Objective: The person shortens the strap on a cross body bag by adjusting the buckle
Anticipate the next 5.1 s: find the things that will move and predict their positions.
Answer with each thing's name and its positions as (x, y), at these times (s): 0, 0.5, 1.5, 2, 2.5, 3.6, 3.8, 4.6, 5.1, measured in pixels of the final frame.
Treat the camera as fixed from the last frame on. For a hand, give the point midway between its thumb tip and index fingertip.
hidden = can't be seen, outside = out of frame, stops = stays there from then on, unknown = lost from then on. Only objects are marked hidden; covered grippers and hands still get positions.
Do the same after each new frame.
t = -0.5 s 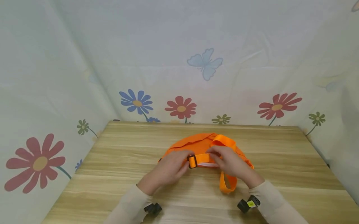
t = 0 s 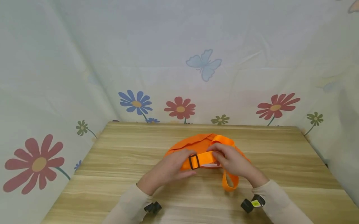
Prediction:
left hand: (193, 163) (192, 158) (192, 155) (190, 154) (189, 155) stops
right hand: (205, 152) (204, 153) (190, 155) (196, 157) (197, 156) (197, 157) (196, 157) (200, 159) (199, 159)

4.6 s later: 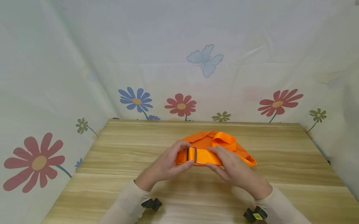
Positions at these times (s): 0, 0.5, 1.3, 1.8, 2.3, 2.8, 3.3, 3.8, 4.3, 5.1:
left hand: (189, 154) (188, 154) (191, 157) (192, 157) (191, 156) (193, 157) (190, 156) (190, 157) (192, 159) (192, 162)
right hand: (202, 157) (200, 157) (195, 159) (200, 160) (200, 160) (195, 161) (201, 160) (201, 160) (198, 162) (195, 163)

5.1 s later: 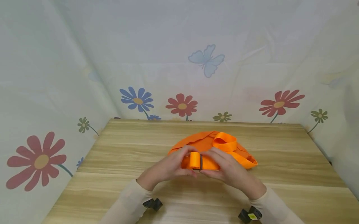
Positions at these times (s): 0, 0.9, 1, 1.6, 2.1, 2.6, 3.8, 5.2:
left hand: (193, 162) (194, 162) (195, 161) (184, 159) (178, 159) (174, 160) (180, 163) (195, 160)
right hand: (196, 163) (197, 162) (198, 162) (200, 160) (202, 160) (202, 160) (200, 161) (204, 161)

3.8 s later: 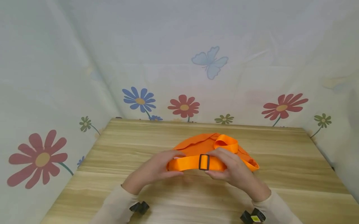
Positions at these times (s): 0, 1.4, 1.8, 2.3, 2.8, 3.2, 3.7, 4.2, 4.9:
left hand: (181, 164) (196, 162) (197, 161) (197, 161) (197, 163) (198, 163) (196, 162) (196, 164) (199, 165)

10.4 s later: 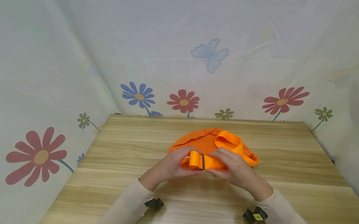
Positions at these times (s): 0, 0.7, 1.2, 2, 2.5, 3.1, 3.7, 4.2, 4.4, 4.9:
left hand: (197, 163) (196, 162) (197, 164) (196, 163) (196, 163) (192, 161) (176, 159) (168, 160) (171, 161) (191, 162)

